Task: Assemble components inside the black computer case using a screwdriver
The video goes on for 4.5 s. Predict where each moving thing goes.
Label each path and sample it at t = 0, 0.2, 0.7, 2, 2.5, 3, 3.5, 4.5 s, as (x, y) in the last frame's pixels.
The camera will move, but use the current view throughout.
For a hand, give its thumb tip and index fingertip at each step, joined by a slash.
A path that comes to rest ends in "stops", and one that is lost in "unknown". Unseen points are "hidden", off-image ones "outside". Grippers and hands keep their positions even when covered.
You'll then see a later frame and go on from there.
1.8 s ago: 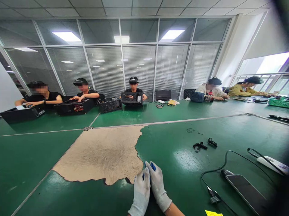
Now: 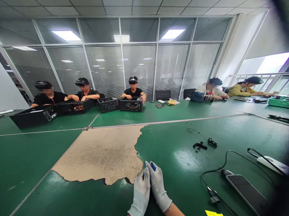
black open computer case: (131, 106) (131, 106) (131, 106) (131, 106) (131, 106) (131, 106) (131, 106) (129, 137)
left hand: (148, 168)/(151, 168) (148, 167)/(151, 167) (148, 168)/(150, 166) (148, 167)/(151, 166) (148, 167)/(150, 166) (148, 167)/(150, 166) (148, 168)/(151, 168) (148, 171)/(153, 176)
right hand: (145, 162)/(151, 170) (146, 162)/(152, 170) (145, 163)/(151, 171) (145, 162)/(151, 171) (145, 162)/(151, 171) (145, 163)/(151, 170) (146, 162)/(151, 170) (134, 144)/(136, 132)

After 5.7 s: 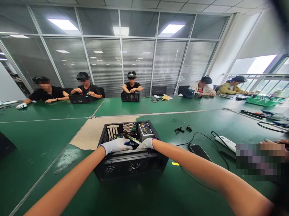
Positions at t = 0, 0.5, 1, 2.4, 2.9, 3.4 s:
black open computer case: (131, 151) (132, 151) (130, 150) (38, 135) stops
black open computer case: (131, 97) (131, 97) (131, 97) (131, 97) (130, 111) (124, 119)
left hand: (132, 146)/(131, 146) (130, 139)/(132, 140) unknown
right hand: (136, 151)/(134, 149) (129, 147)/(130, 148) (130, 145)/(128, 145) (97, 143)/(99, 143) (123, 113)/(126, 110) (123, 123)/(127, 120)

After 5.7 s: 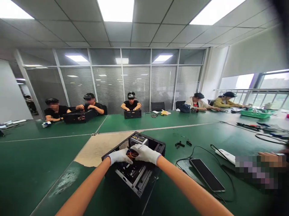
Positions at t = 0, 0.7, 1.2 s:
black open computer case: (135, 162) (97, 164) (44, 153)
left hand: (130, 164)/(131, 153) (95, 168)/(100, 168) unknown
right hand: (137, 156)/(134, 151) (107, 181)/(108, 170) (123, 143)/(120, 141)

